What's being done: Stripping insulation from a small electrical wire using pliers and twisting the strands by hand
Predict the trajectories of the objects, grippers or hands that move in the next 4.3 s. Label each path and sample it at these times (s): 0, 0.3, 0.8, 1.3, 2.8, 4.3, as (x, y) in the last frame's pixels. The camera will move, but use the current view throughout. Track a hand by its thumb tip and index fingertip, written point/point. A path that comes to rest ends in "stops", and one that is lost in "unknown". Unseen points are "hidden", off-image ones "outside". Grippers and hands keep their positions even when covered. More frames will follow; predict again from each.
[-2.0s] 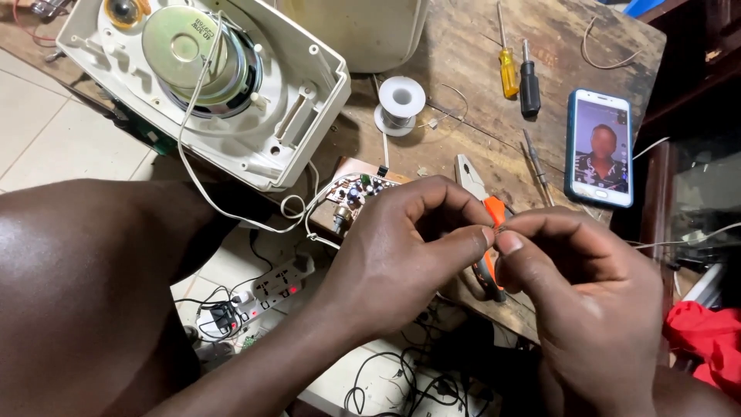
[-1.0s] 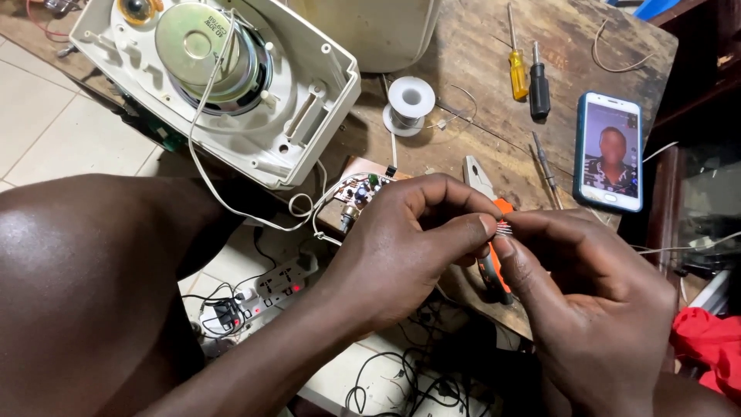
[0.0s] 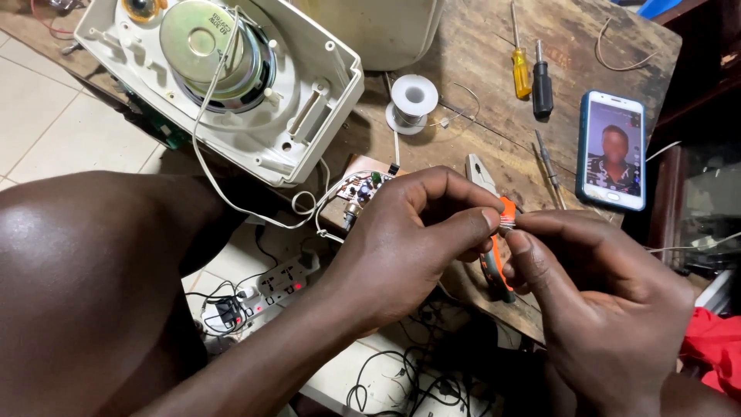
small black multi-pin electronic component: (505, 222) (509, 223) (511, 222) (515, 224) (484, 194) (443, 127)
left hand: (496, 215)/(500, 218) (501, 220)/(503, 221) (504, 216)/(504, 217) (505, 227)/(505, 220) (479, 199)/(483, 188) (435, 131)/(438, 124)
right hand: (514, 231)/(523, 221) (517, 233)/(527, 227) (518, 232)/(530, 224) (525, 232)/(523, 230) (518, 236)/(521, 234) (493, 239)/(490, 226)

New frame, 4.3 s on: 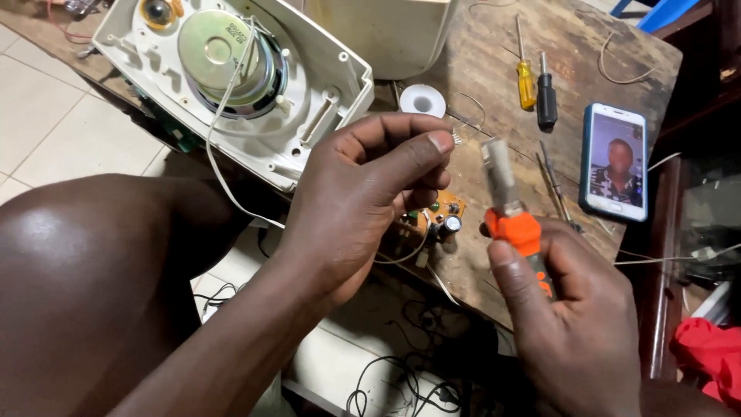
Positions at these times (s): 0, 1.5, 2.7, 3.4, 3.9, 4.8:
orange and grey handled pliers: (515, 229) (497, 246) (490, 254) (509, 277) (501, 285) (495, 284)
small black multi-pin electronic component: (454, 138) (448, 165) (452, 172) (450, 168) (450, 188) (447, 187)
left hand: (447, 142)/(449, 135) (444, 156)/(458, 152) (451, 155)/(458, 168) (454, 139)/(450, 175) (464, 153)/(458, 194) (466, 155)/(489, 150)
right hand: (500, 247)/(496, 234) (481, 259)/(488, 258) (494, 268)/(475, 291) (541, 278)/(485, 304) (534, 287)/(479, 318) (528, 284)/(467, 310)

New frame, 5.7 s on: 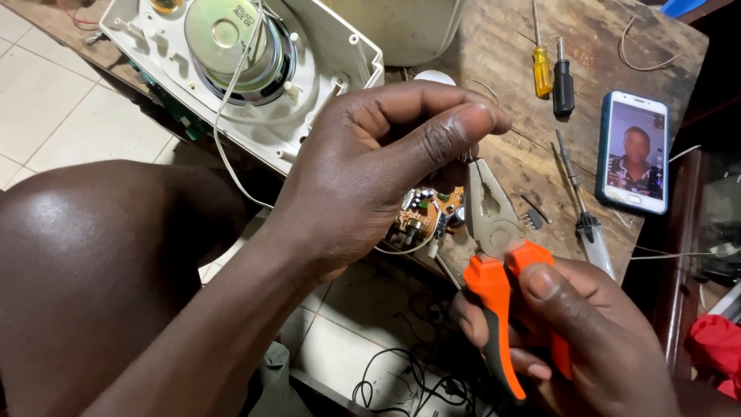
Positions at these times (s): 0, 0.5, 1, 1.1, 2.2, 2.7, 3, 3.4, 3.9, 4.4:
orange and grey handled pliers: (507, 264) (545, 226) (531, 220) (529, 218) (522, 232) (522, 232) (522, 232) (522, 226) (581, 205) (520, 209)
small black multi-pin electronic component: (469, 154) (475, 164) (478, 167) (483, 168) (524, 215) (518, 211) (510, 192) (500, 180) (481, 163) (496, 160)
left hand: (481, 116)/(503, 119) (482, 138)/(482, 147) (481, 148)/(476, 143) (480, 152)/(474, 149) (522, 209)/(516, 206) (511, 205)/(507, 203) (506, 198)/(495, 188) (500, 187)/(485, 183) (476, 166)/(481, 156) (492, 160)/(496, 143)
right hand: (529, 267)/(471, 310) (542, 237)/(528, 291) (511, 230)/(546, 242) (509, 232)/(543, 242) (525, 226)/(528, 211) (524, 225)/(530, 207) (522, 246)/(530, 238) (501, 260)/(529, 255) (613, 260)/(580, 241) (533, 234)/(492, 222)

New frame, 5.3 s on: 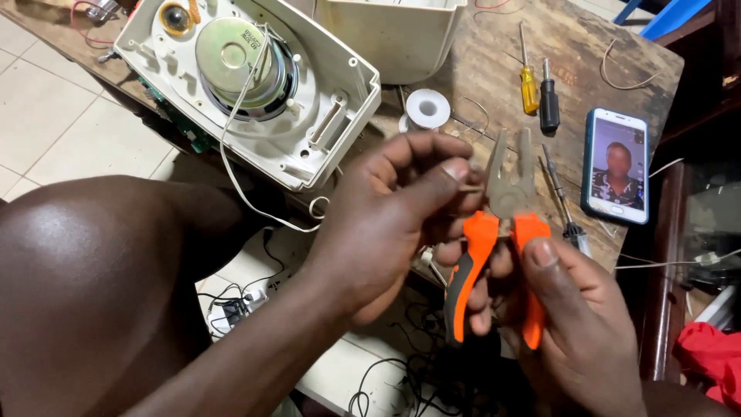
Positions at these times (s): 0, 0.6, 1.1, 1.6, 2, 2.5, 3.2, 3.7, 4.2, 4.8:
orange and grey handled pliers: (506, 229) (525, 230) (472, 220) (499, 215) (496, 219) (496, 222) (495, 224) (497, 226) stops
small black multi-pin electronic component: (472, 176) (496, 165) (461, 138) (464, 150) (478, 151) (480, 154) (482, 161) (487, 163) (488, 168) (486, 174)
left hand: (457, 170)/(464, 156) (479, 172)/(479, 160) (455, 145)/(452, 133) (456, 153)/(465, 140) (466, 156)/(474, 139) (474, 165)/(476, 154) (474, 165)/(483, 163) (479, 168)/(487, 162) (489, 179)/(498, 157) (491, 184)/(493, 167)
right hand: (537, 245)/(490, 262) (563, 222)/(496, 245) (554, 237)/(434, 230) (495, 252)/(454, 260) (496, 253)/(462, 239) (496, 256)/(479, 276) (509, 255)/(513, 309) (513, 258)/(495, 291) (521, 257)/(525, 305) (520, 264)/(520, 307)

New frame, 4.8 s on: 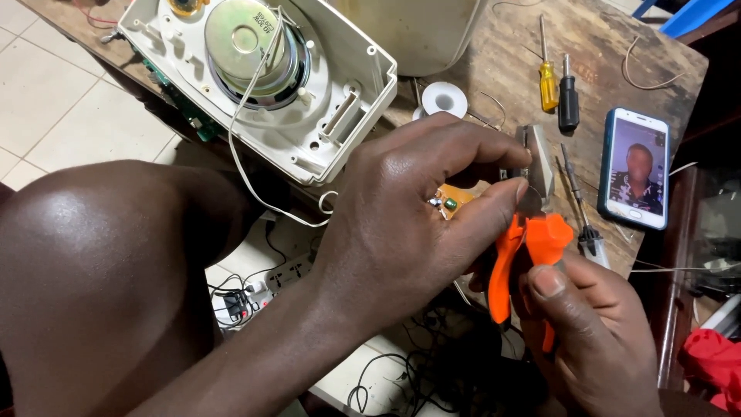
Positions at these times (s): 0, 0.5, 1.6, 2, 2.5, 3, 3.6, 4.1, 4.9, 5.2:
orange and grey handled pliers: (534, 233) (535, 234) (542, 234) (539, 234) (539, 236) (520, 236) (562, 254) (569, 255) (554, 239) (548, 239)
small black multi-pin electronic component: (515, 174) (516, 175) (521, 182) (519, 182) (519, 182) (533, 193) (544, 201) (548, 202) (533, 183) (529, 182)
left hand: (521, 185)/(524, 166) (518, 185)/(523, 172) (523, 190)/(524, 181) (524, 187)/(527, 177) (524, 195)/(529, 175) (520, 167)/(504, 151) (559, 215)/(562, 159) (554, 217)/(551, 195) (537, 197)/(528, 190) (533, 196)/(525, 190)
right hand: (539, 268)/(536, 313) (539, 269)/(539, 313) (547, 272)/(550, 316) (544, 273)/(544, 315) (536, 264)/(530, 312) (495, 263)/(487, 241) (511, 240)/(517, 268) (527, 240)/(537, 271) (521, 243)/(526, 247) (515, 247)/(516, 233)

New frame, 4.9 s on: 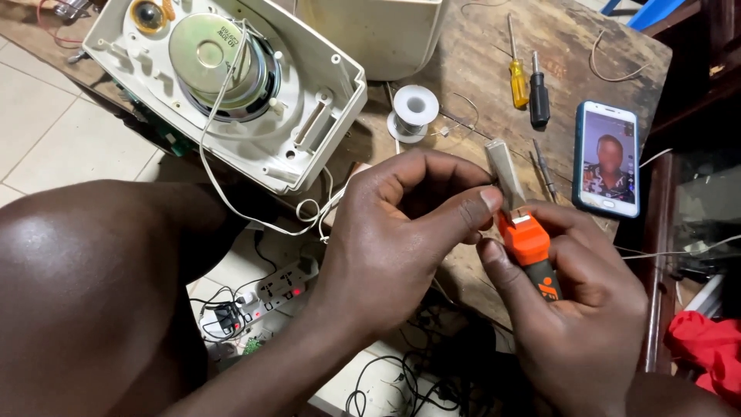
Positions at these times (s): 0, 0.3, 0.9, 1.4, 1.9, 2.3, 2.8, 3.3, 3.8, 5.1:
orange and grey handled pliers: (523, 236) (518, 237) (527, 247) (535, 257) (532, 237) (533, 243) (521, 240) (516, 236) (553, 227) (493, 230)
small black multi-pin electronic component: (494, 184) (490, 184) (477, 204) (495, 215) (488, 191) (495, 198) (487, 195) (483, 174) (484, 169) (482, 189)
left hand: (498, 198)/(491, 191) (495, 198)/(488, 191) (533, 223)/(521, 189) (537, 238)/(513, 175) (502, 209)/(496, 189) (505, 213)/(507, 197) (494, 206)/(500, 195) (489, 185)/(489, 181) (473, 173)/(488, 169) (471, 194)/(481, 186)
right hand: (493, 243)/(498, 246) (487, 247)/(488, 233) (495, 246)/(547, 230) (496, 263)/(489, 254) (497, 230)/(513, 242) (515, 242)/(520, 227) (487, 245)/(483, 238) (484, 249)/(478, 232) (528, 235)/(574, 307) (480, 247)/(511, 245)

